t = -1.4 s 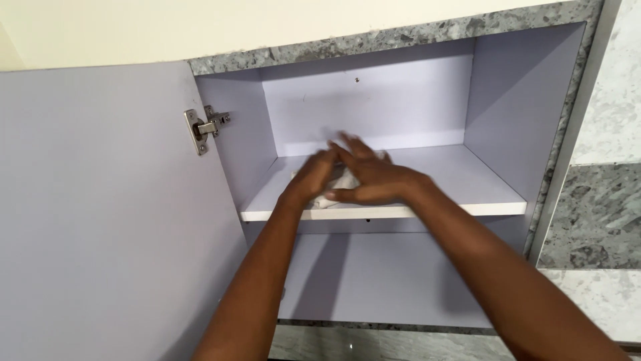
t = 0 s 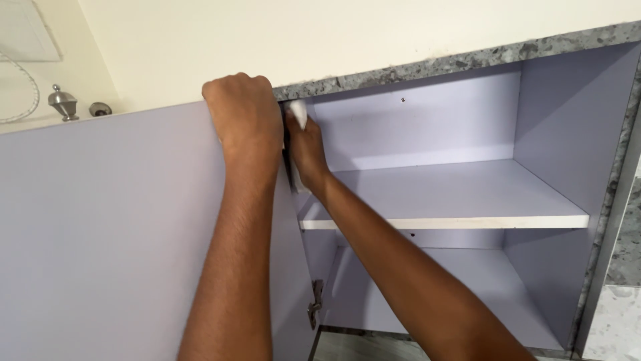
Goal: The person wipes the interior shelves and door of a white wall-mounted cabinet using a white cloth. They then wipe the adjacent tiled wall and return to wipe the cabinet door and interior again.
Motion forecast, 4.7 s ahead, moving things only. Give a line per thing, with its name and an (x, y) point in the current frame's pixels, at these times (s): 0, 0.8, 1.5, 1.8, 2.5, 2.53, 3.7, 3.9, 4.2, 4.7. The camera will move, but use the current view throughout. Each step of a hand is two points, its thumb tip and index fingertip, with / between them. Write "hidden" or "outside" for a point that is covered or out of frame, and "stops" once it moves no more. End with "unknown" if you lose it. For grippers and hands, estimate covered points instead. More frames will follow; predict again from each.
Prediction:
white cloth: (297, 135) (307, 127) (298, 110) (304, 113) (323, 102) (315, 104) (381, 71) (360, 62) (435, 47) (445, 56)
left hand: (251, 114)/(256, 126) (265, 113)/(254, 98) (273, 122)/(250, 83) (266, 120)/(245, 82) (253, 125)/(237, 81) (254, 123)/(238, 82) (330, 144)/(337, 136) (364, 164)/(359, 161) (367, 162)/(357, 167) (370, 166)/(363, 166)
right hand: (292, 112)/(278, 122) (320, 95)/(306, 99) (334, 95)/(313, 82) (330, 93)/(310, 86) (365, 84)/(338, 77) (353, 83)/(326, 78) (424, 47)/(398, 34) (413, 30)/(367, 38) (486, 27)/(462, 8) (497, 36)/(469, 26)

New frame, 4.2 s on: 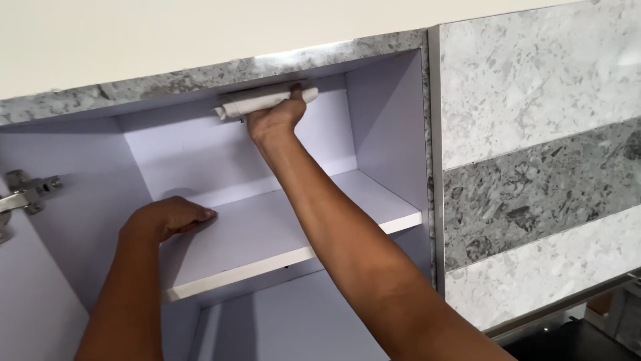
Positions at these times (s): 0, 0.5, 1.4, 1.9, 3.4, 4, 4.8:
white cloth: (263, 101) (271, 110) (325, 67) (322, 91) (372, 75) (349, 97) (340, 116)
left hand: (218, 213)/(210, 220) (222, 217)/(216, 218) (211, 236)/(213, 223) (249, 207)/(250, 194) (294, 179)/(287, 176) (289, 184)/(282, 179) (289, 189)/(278, 184)
right hand: (300, 87)/(280, 71) (307, 95)/(286, 86) (363, 53)/(345, 39) (296, 114)/(285, 91) (377, 131)/(392, 116) (355, 138)/(367, 126) (351, 157)/(351, 146)

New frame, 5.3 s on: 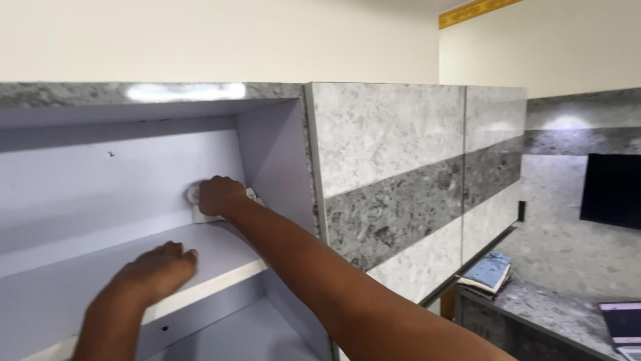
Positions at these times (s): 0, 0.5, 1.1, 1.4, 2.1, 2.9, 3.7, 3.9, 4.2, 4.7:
white cloth: (208, 203) (110, 236) (25, 277) (140, 247) (114, 272) outside outside outside hidden hidden
left hand: (190, 256)/(172, 248) (156, 271)/(114, 260) outside outside outside outside unknown
right hand: (207, 205)/(211, 199) (111, 261)/(118, 250) (19, 302)/(19, 294) (144, 256)/(148, 249) (111, 278)/(110, 273) outside outside outside unknown

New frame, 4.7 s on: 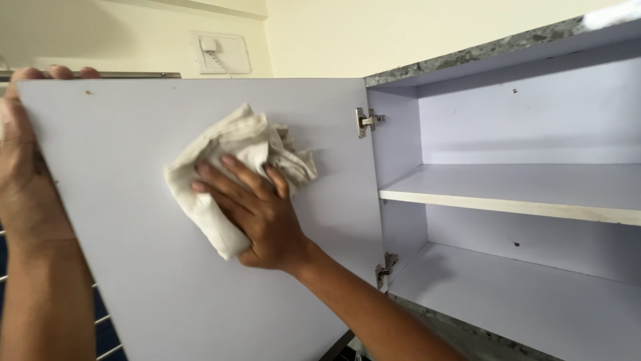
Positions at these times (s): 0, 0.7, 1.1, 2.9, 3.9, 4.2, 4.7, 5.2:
white cloth: (238, 170) (176, 93) (166, 125) (374, 144) (384, 171) (309, 175) (205, 218) (160, 289)
right hand: (218, 214)/(220, 167) (156, 176)/(118, 104) (133, 221)/(95, 153) (346, 169)/(360, 134) (354, 191)/(371, 155) (278, 218)/(289, 172) (172, 287)/(162, 238) (136, 352)/(110, 313)

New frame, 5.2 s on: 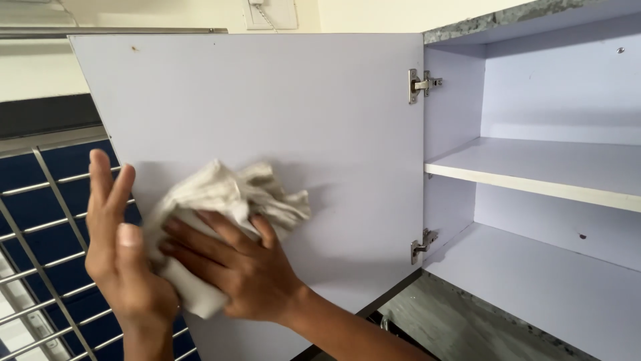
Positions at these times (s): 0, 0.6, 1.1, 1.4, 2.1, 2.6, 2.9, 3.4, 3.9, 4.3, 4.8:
white cloth: (220, 223) (349, 169) (477, 130) (575, 184) outside outside outside outside outside outside outside
left hand: (133, 223)/(131, 170) (309, 239)/(323, 187) (428, 206)/(442, 180) (498, 181)/(507, 163) (634, 194)/(627, 188) (636, 195)/(624, 187) (637, 195)/(624, 188) (635, 195)/(619, 183) (639, 196)/(619, 180) (631, 196)/(612, 182) (631, 199)/(610, 183)
right hand: (201, 273)/(179, 235) (317, 207)/(319, 163) (451, 157)/(452, 130) (532, 210)/(527, 187) outside outside outside outside outside outside outside

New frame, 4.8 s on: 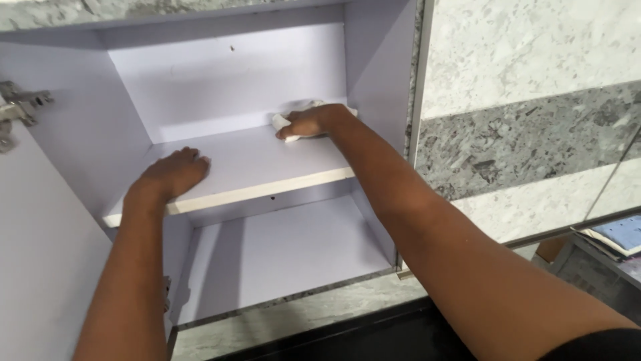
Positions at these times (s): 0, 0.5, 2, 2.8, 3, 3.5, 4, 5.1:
white cloth: (306, 119) (333, 125) (328, 130) (220, 157) (231, 164) (247, 159) (207, 174) (176, 154)
left hand: (205, 160)/(192, 148) (204, 161)/(189, 148) (203, 163)/(191, 152) (189, 157)/(190, 145) (202, 160)/(220, 133) (252, 129)/(256, 140) (254, 152)/(247, 142) (199, 140)/(185, 132)
right hand: (278, 139)/(286, 118) (299, 149)/(305, 133) (293, 134)/(306, 132) (197, 181)/(198, 160) (217, 173)/(226, 151) (289, 132)/(313, 131) (291, 135)/(315, 138) (299, 141)/(317, 138)

